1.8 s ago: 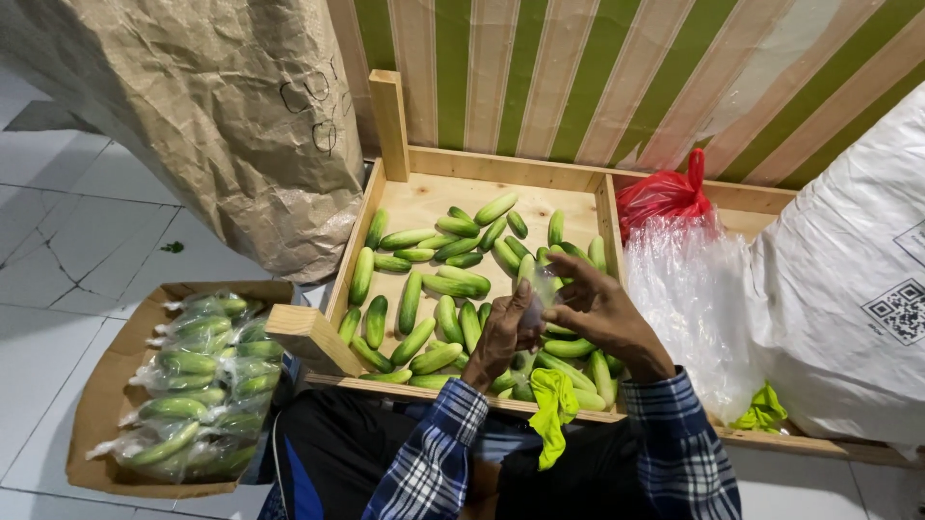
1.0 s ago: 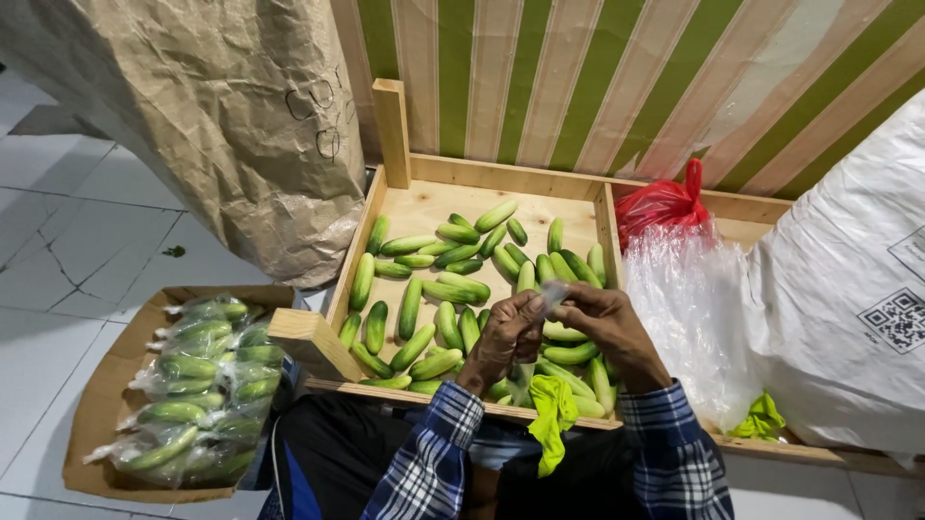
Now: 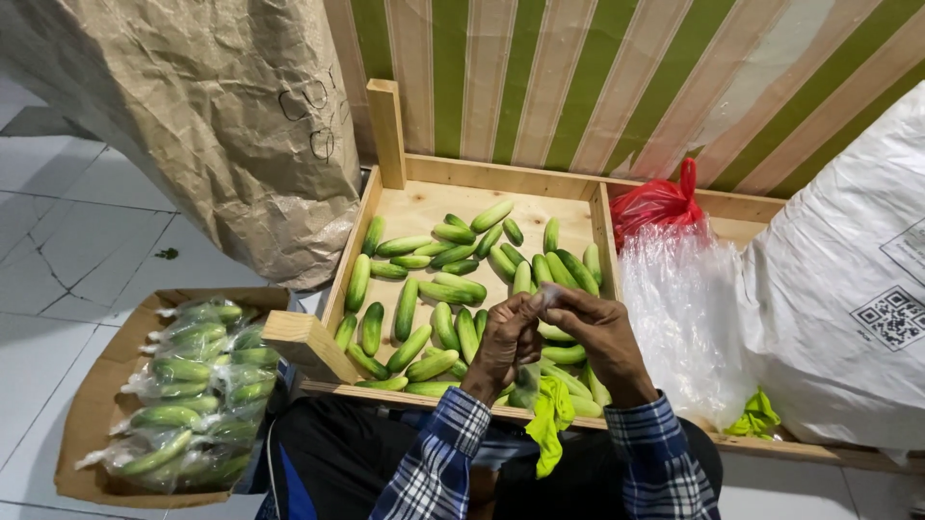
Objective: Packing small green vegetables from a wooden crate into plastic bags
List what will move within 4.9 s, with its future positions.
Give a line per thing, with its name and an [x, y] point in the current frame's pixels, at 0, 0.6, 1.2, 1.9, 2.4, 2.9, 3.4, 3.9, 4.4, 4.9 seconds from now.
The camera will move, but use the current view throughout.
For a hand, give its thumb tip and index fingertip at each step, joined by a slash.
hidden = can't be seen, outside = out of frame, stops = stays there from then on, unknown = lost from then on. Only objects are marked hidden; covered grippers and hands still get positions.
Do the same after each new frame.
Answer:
clear plastic bag of cucumbers: [529, 358] [525, 346] [532, 345] [513, 339] [525, 340] [526, 335] stops
left hand: [541, 295]/[542, 318] [542, 304]/[545, 323] [527, 305]/[543, 326] [513, 332]/[510, 332] [518, 311]/[518, 317] [527, 308]/[528, 304] [523, 309]/[522, 302] [527, 313]/[529, 309] stops
right hand: [542, 313]/[542, 288] [551, 300]/[551, 295] [542, 322]/[545, 311] [519, 348]/[520, 341] [525, 340]/[520, 325] [533, 310]/[528, 309] [535, 304]/[540, 298] [532, 306]/[534, 300] [529, 313]/[532, 305] [524, 321]/[528, 305]

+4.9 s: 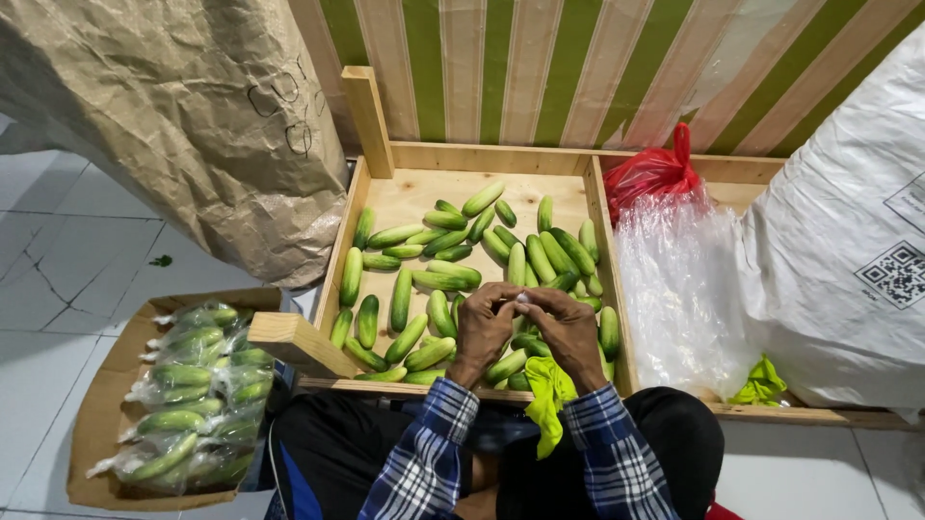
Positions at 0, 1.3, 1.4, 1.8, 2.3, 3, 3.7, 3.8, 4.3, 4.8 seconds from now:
clear plastic bag of cucumbers: [522, 318] [527, 318] [526, 317] [528, 313] [526, 311] [522, 310] [511, 291] [512, 290] [462, 271] [344, 251]
left hand: [516, 301]/[522, 289] [521, 295]/[521, 290] [522, 295]/[520, 291] [527, 297]/[523, 284] [521, 284]/[521, 286] [500, 277]/[502, 284] [486, 273]/[489, 276] [482, 268]/[484, 270] [422, 249]/[426, 250] [263, 240]/[269, 239]
right hand: [515, 306]/[518, 290] [531, 304]/[524, 301] [529, 305]/[520, 302] [527, 296]/[520, 291] [515, 303]/[516, 281] [523, 301]/[532, 280] [512, 310]/[521, 273] [502, 320]/[509, 277] [474, 302]/[475, 282] [358, 263]/[365, 236]

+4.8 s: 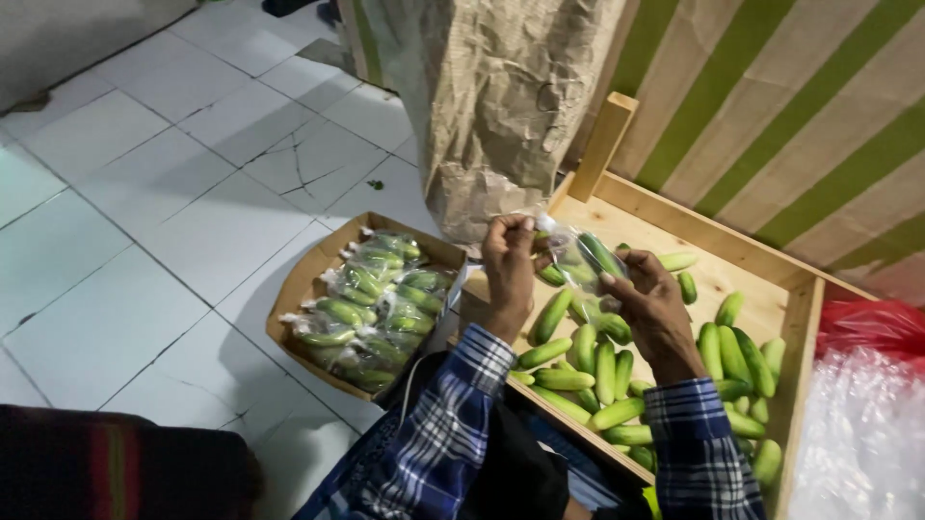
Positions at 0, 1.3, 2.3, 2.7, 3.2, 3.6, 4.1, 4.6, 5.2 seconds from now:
clear plastic bag of cucumbers: [585, 260] [406, 289] [424, 282] stops
left hand: [530, 219]/[531, 220] [374, 265]/[375, 267] [413, 269]/[411, 269] [416, 269]/[412, 270] [397, 264]/[398, 270] [398, 260]/[414, 267] [534, 355]/[549, 361] [592, 334]/[591, 327] [581, 314]/[581, 294]
right hand: [603, 278]/[616, 257] [430, 289]/[438, 269] [422, 292]/[440, 267] [416, 305]/[429, 279] [413, 300]/[432, 276] [431, 330]/[432, 307] [562, 380]/[557, 364] [620, 345]/[621, 337] [597, 315]/[603, 300]

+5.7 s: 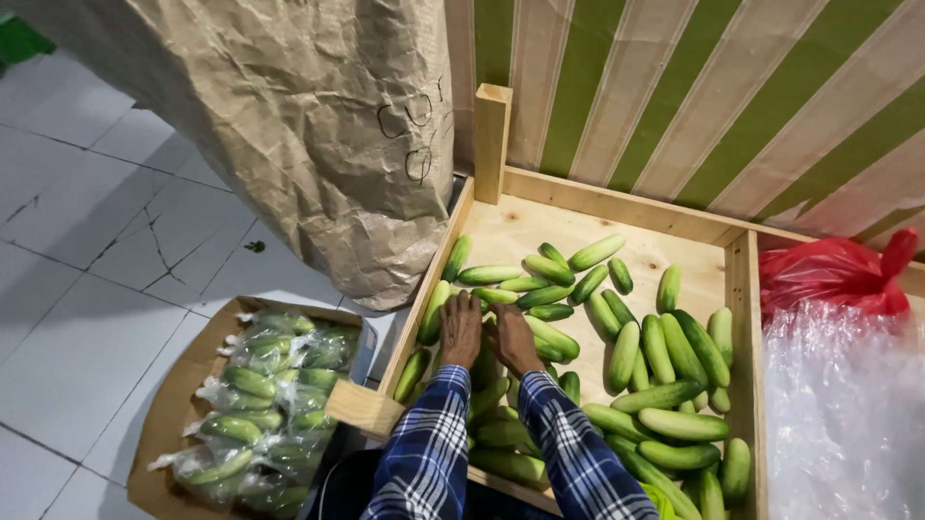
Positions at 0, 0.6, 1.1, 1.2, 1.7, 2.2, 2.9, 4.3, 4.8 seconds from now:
lime green cloth: [655, 501] [655, 501] [655, 501] [655, 501] [655, 501] [655, 501] [616, 490] [634, 462] [597, 495]
small green cucumber: hidden hidden hidden hidden [571, 376] [586, 407] [579, 426] outside [604, 519]
left hand: [475, 321]/[473, 299] [477, 318]/[475, 302] [479, 333]/[484, 315] [489, 335]/[493, 315] [563, 392]/[568, 359] [590, 426]/[576, 385] [563, 413]/[571, 382] [598, 493]/[623, 464] [587, 509]/[609, 440]
right hand: [485, 326]/[489, 307] [478, 340]/[481, 307] [486, 341]/[487, 309] [497, 331]/[498, 311] [577, 371]/[571, 352] [656, 496]/[658, 441] [641, 509]/[645, 476] outside/[671, 502] outside

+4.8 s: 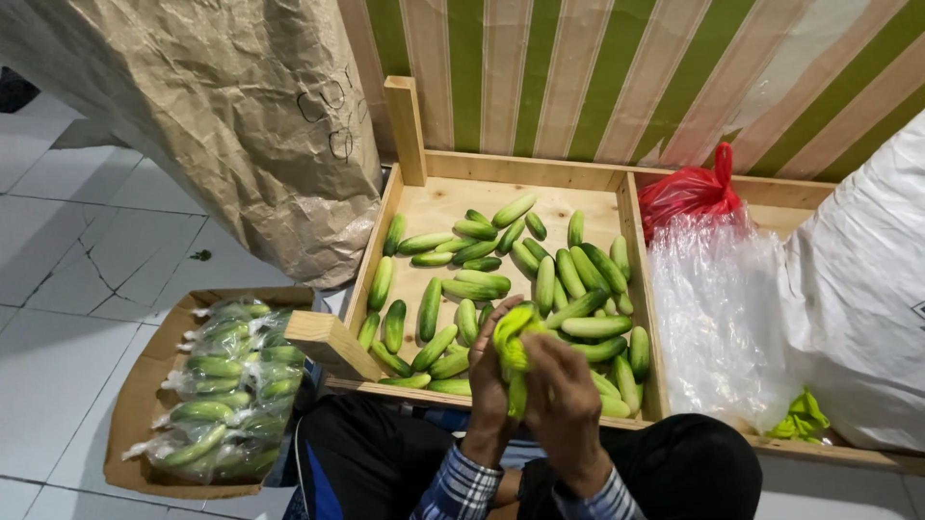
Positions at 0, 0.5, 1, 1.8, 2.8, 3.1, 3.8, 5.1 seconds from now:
lime green cloth: [516, 344] [501, 350] [508, 336] [515, 317] [487, 363] [523, 301] [526, 294] [491, 361]
small green cucumber: [517, 347] [515, 321] [510, 326] [512, 357] [490, 316] [514, 347] [514, 348] [506, 319]
left hand: [499, 333]/[517, 300] [500, 321]/[500, 288] [486, 310]/[503, 286] [499, 317]/[518, 297] [473, 294]/[501, 287] [505, 307]/[519, 297] [502, 308]/[521, 293] [491, 290]/[511, 284]
right hand: [532, 364]/[527, 340] [517, 376]/[510, 352] [501, 376]/[516, 337] [527, 333]/[527, 298] [507, 387]/[493, 357] [534, 309]/[529, 279] [539, 308]/[537, 277] [515, 378]/[501, 361]

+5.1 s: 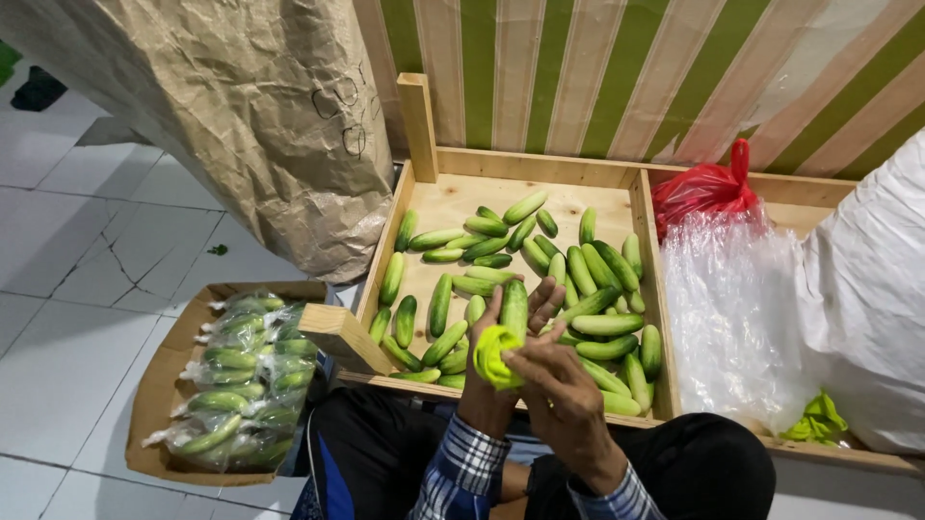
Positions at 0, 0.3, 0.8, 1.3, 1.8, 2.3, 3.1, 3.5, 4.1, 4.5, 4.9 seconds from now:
lime green cloth: [497, 357] [538, 296] [529, 300] [518, 319] [503, 351] [512, 298] [566, 294] [563, 297] [571, 312] [553, 352] [537, 324]
small green cucumber: [513, 316] [525, 338] [523, 342] [521, 339] [524, 314] [519, 327] [564, 338] [552, 342] [564, 345] [529, 315] [532, 338]
left hand: [499, 287]/[519, 281] [514, 293]/[529, 282] [520, 304]/[534, 294] [517, 310]/[540, 292] [510, 294]/[533, 278] [531, 312]/[539, 319] [566, 319]/[567, 348] [533, 314]/[548, 299] [572, 333]/[571, 346] [515, 305]/[524, 299] [542, 343]/[531, 311]
right hand: [521, 374]/[507, 357] [556, 310]/[549, 281] [550, 319]/[543, 302] [542, 333]/[533, 313] [527, 367]/[513, 348] [515, 336]/[499, 301] [575, 276]/[581, 296] [584, 297]/[571, 278] [592, 304]/[585, 307] [545, 346]/[559, 338] [540, 355]/[529, 328]

